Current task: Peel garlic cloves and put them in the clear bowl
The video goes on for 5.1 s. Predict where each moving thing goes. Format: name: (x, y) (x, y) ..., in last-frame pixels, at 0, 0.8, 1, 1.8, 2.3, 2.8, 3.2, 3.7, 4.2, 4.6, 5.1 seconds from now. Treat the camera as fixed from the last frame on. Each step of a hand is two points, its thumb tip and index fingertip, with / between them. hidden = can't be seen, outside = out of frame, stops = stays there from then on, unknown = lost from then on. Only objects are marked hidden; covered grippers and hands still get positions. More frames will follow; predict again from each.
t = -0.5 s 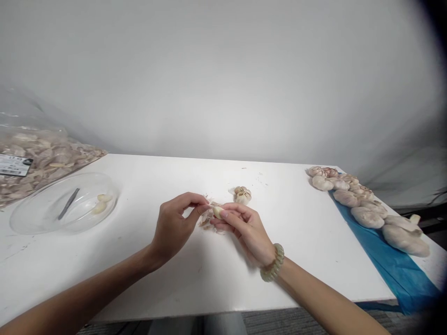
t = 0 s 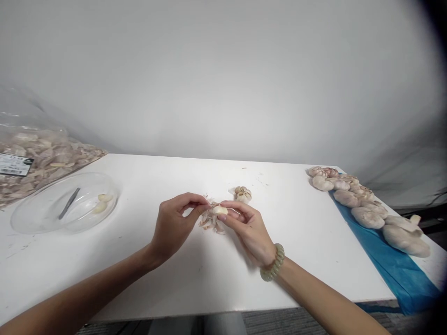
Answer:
left hand: (206, 205)/(208, 206) (208, 210)/(216, 204) (207, 209)/(216, 206) (208, 214)/(216, 214) (210, 211)/(217, 209) (209, 216)/(216, 211) (207, 217)/(212, 215) (209, 209)/(212, 210) (215, 215)/(216, 205) (211, 213)/(218, 211) (208, 206)/(212, 208)

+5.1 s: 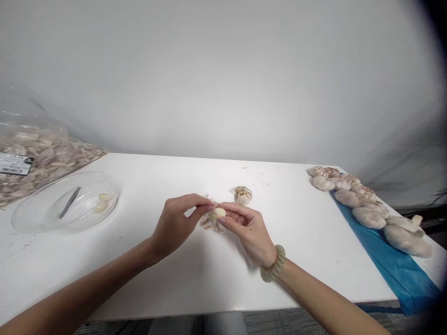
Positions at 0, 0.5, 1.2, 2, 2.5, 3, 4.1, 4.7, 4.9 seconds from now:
large pale yellow garlic clove: (219, 213) (218, 212) (212, 203) hidden hidden (82, 210) stops
partial garlic bulb: (243, 195) (243, 195) (243, 195) (243, 195) (244, 196) (220, 210) stops
left hand: (209, 206)/(213, 208) (202, 198)/(209, 198) (207, 205)/(211, 201) unknown
right hand: (221, 219)/(218, 205) (221, 217)/(219, 204) (224, 208)/(217, 205) (246, 202)/(247, 182) (238, 201)/(240, 187) (217, 226)/(219, 198) (222, 228)/(221, 200) (219, 224)/(220, 193) (224, 218)/(218, 200)

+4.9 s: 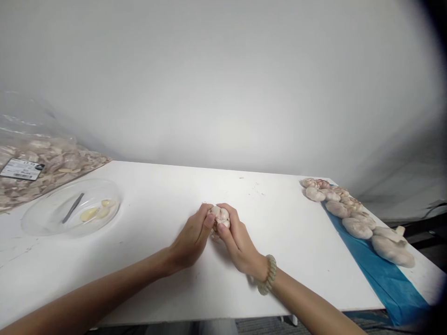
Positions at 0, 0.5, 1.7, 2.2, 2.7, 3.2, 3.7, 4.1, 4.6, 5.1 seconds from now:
partial garlic bulb: (220, 218) (225, 215) (240, 205) stops
small garlic clove: hidden (213, 212) (210, 211) (214, 219) (217, 213) (215, 221) (215, 219) (215, 220) (214, 220) (222, 210)
left hand: (214, 214)/(216, 222) (213, 204)/(219, 215) (210, 209)/(212, 209) (217, 215)/(219, 221) (210, 210)/(215, 206) (212, 219)/(215, 220) (210, 219)/(210, 224) (207, 218)/(209, 224) stops
right hand: (221, 224)/(215, 207) (232, 204)/(221, 207) (244, 201)/(242, 202) (220, 224)/(211, 209) (220, 216)/(218, 211) (215, 224)/(213, 219) (218, 226)/(216, 222) (218, 225)/(215, 224) (219, 217)/(215, 218) (227, 206)/(221, 210)

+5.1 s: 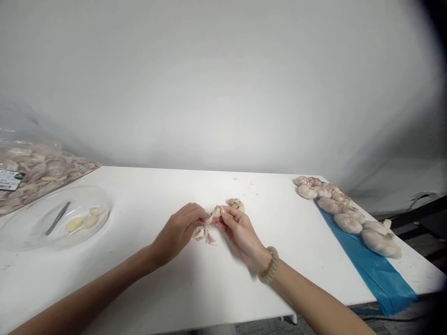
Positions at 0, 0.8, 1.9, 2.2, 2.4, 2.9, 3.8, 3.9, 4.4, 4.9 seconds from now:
small garlic clove: (216, 213) (213, 221) (210, 227) (212, 224) (212, 222) (216, 215) (212, 225) stops
left hand: (200, 220)/(203, 226) (203, 220)/(207, 214) (201, 218)/(205, 227) (202, 220)/(205, 229) (202, 220)/(204, 229) (201, 221)/(205, 230) (202, 221)/(209, 220) (202, 222)/(209, 222) (201, 222)/(206, 226) (201, 222)/(207, 229)
right hand: (220, 209)/(215, 213) (217, 216)/(208, 214) (214, 221)/(203, 221) (214, 218)/(207, 218) (216, 215)/(209, 215) (222, 210)/(216, 209) (214, 219)/(207, 228) (215, 219)/(206, 228) stops

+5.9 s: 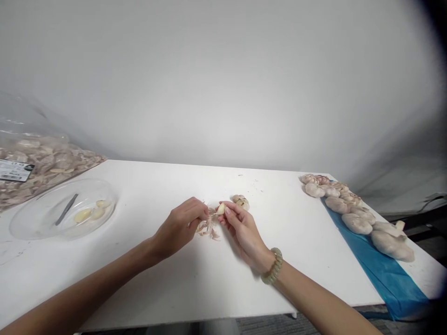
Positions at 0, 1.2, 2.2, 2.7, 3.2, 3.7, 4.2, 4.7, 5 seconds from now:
small garlic clove: (221, 209) (218, 219) (214, 226) (215, 227) (212, 222) (217, 216) (225, 207) (222, 211) (218, 218)
left hand: (201, 214)/(207, 223) (205, 214)/(211, 211) (207, 218)/(212, 222) (209, 220)/(216, 222) (205, 216)/(210, 218) (206, 220)/(211, 224) (204, 217)/(209, 222) (195, 210)/(204, 213) (205, 215)/(213, 212)
right hand: (225, 207)/(221, 204) (219, 214)/(215, 218) (217, 218)/(215, 226) (217, 220)/(210, 224) (214, 222)/(206, 224) (222, 212)/(214, 209) (230, 205)/(226, 201) (223, 211)/(218, 204) (218, 215)/(212, 212)

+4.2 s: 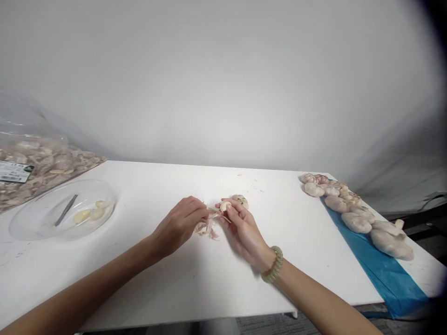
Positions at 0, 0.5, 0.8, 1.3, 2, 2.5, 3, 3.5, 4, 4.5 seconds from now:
small garlic clove: (224, 207) (221, 211) (217, 218) (214, 223) (213, 223) (212, 222) (214, 217) (224, 209) (221, 210) (214, 219)
left hand: (203, 217)/(208, 221) (195, 210)/(204, 213) (204, 214)/(212, 211) (206, 219)/(210, 222) (203, 218)/(209, 224) (203, 216)/(210, 221) (204, 216)/(209, 225) (203, 218)/(207, 229) (201, 210)/(209, 208) (208, 217)/(210, 217)
right hand: (229, 204)/(226, 201) (222, 210)/(218, 204) (218, 215)/(211, 211) (214, 223)/(206, 218) (214, 222)/(207, 221) (215, 219)/(208, 220) (217, 214)/(212, 216) (229, 205)/(226, 201) (223, 211)/(217, 206) (214, 220)/(209, 214)

